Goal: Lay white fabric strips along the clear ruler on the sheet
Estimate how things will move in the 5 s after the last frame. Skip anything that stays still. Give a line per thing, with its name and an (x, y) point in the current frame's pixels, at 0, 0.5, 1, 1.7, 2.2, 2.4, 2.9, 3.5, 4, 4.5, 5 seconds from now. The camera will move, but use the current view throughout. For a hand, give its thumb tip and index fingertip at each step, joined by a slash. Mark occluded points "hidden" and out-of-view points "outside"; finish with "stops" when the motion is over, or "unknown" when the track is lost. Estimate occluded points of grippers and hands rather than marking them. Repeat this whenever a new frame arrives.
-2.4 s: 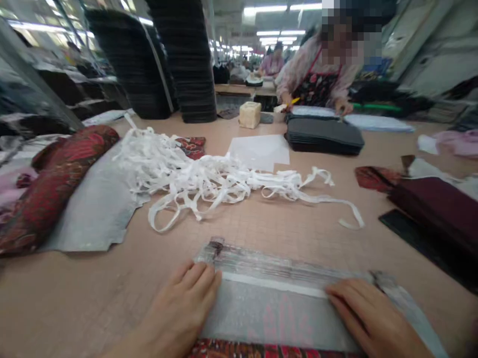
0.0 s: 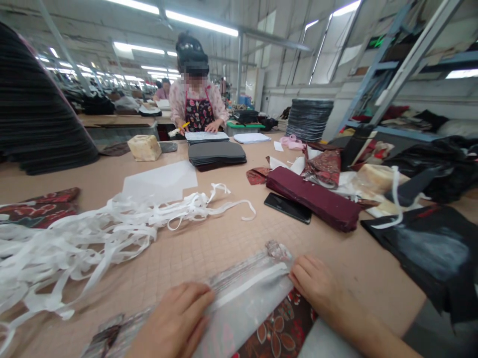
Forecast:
red patterned fabric panel with gray backing: (243, 320) (262, 308) (260, 310) (220, 342) outside outside (197, 354) outside outside outside outside
left hand: (216, 308)/(228, 291) (260, 275)/(262, 278) (248, 291)/(255, 285) (180, 341)/(199, 324) outside/(156, 354) outside outside outside outside outside outside
right hand: (294, 274)/(294, 282) (289, 273)/(277, 268) (286, 275)/(271, 266) (246, 302)/(229, 298) (227, 326)/(209, 325) (207, 345)/(184, 339) outside outside outside outside outside

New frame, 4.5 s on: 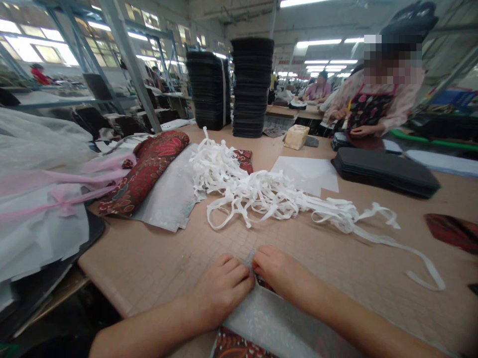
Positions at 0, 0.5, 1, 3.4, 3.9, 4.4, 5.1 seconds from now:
red patterned fabric panel with gray backing: (284, 328) (278, 336) outside hidden hidden hidden hidden
white fabric strip: (390, 243) (390, 243) (390, 243) (390, 243) (390, 243) (378, 237) outside
left hand: (250, 286)/(255, 282) (253, 289)/(259, 282) (291, 291)/(285, 296) unknown
right hand: (260, 267)/(258, 275) (273, 283)/(266, 283) outside outside outside (427, 276)/(421, 282) outside

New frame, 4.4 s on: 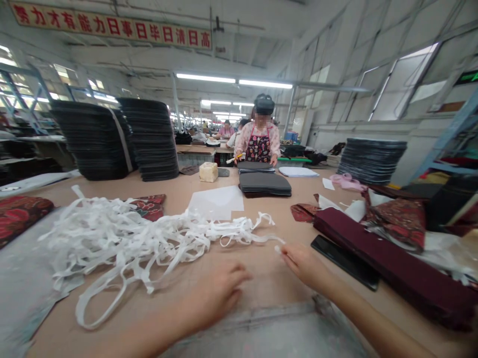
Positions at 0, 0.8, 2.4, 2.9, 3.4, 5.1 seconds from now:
white fabric strip: (265, 239) (326, 238) (234, 353) (237, 353) (245, 350) (279, 340)
left hand: (239, 294)/(254, 287) (271, 238)/(273, 229) outside outside outside unknown
right hand: (285, 255)/(285, 262) (343, 213)/(344, 215) unknown

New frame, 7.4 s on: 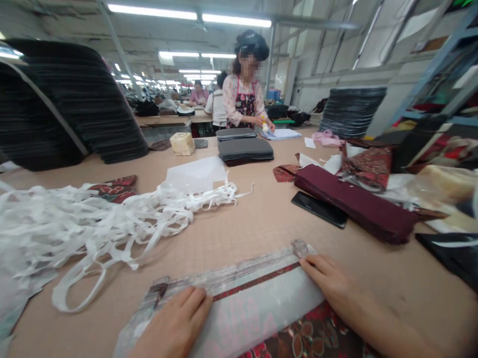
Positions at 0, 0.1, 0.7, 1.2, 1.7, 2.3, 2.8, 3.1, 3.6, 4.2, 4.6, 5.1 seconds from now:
red patterned fabric panel with gray backing: (250, 316) (244, 319) (255, 308) outside outside (188, 353) (192, 347) (196, 346) (189, 353) (265, 310) (300, 306) (305, 304)
left hand: (187, 316)/(215, 302) (162, 326)/(194, 311) (162, 351)/(172, 328) (131, 345)/(142, 345) (126, 343)/(125, 344) (131, 335)/(126, 323) (133, 345)/(145, 333) (130, 353)/(146, 334) (130, 352)/(149, 331) (247, 296)/(252, 297) (302, 271)/(305, 269) (300, 272)/(305, 267)
right hand: (322, 274)/(299, 264) (325, 273)/(299, 265) (209, 325)/(193, 321) (197, 326)/(176, 333) (181, 317)/(174, 327) (159, 310)/(146, 327) (153, 310)/(153, 321) (152, 307)/(151, 316) (197, 326)/(180, 325) (315, 267)/(304, 268) (318, 261)/(306, 263) (311, 256)/(307, 259)

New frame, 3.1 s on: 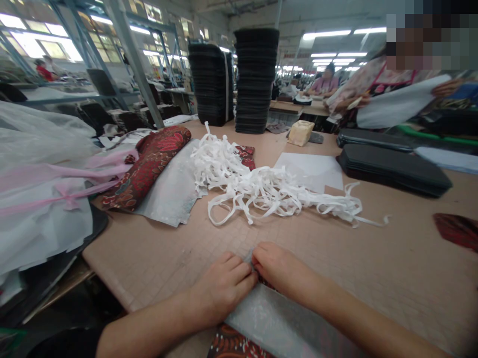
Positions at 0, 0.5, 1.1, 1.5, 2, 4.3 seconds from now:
red patterned fabric panel with gray backing: (288, 330) (288, 333) outside outside outside hidden
left hand: (252, 287)/(258, 280) (254, 286)/(262, 281) (382, 357)/outside outside outside (343, 276)/(370, 273)
right hand: (258, 261)/(256, 268) (307, 322)/(287, 303) outside outside outside (348, 208)/(348, 208)

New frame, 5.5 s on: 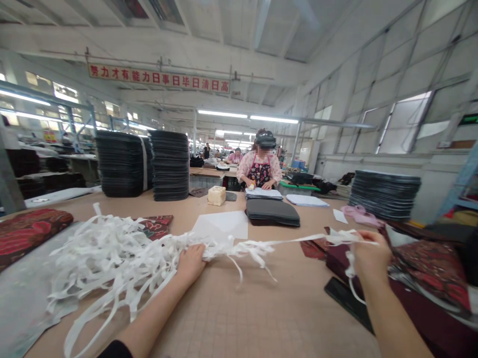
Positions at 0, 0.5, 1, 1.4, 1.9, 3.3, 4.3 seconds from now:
white fabric strip: (351, 254) (312, 237) (309, 228) (321, 218) (340, 250) (351, 273) (366, 260)
tangled white fabric strip: (299, 240) (288, 254) (284, 232) (219, 201) hidden hidden hidden
left hand: (201, 259)/(206, 249) (259, 280)/(259, 239) (252, 233)/(255, 241) (213, 203)/(218, 211) (291, 274)/(292, 247) (296, 280)/(294, 266) (279, 269)/(284, 259)
right hand: (355, 234)/(359, 234) (310, 225)/(310, 224) (327, 228)/(326, 227) (342, 234)/(342, 233) (314, 225)/(316, 237) (322, 242)/(327, 252) (356, 236)/(357, 245)

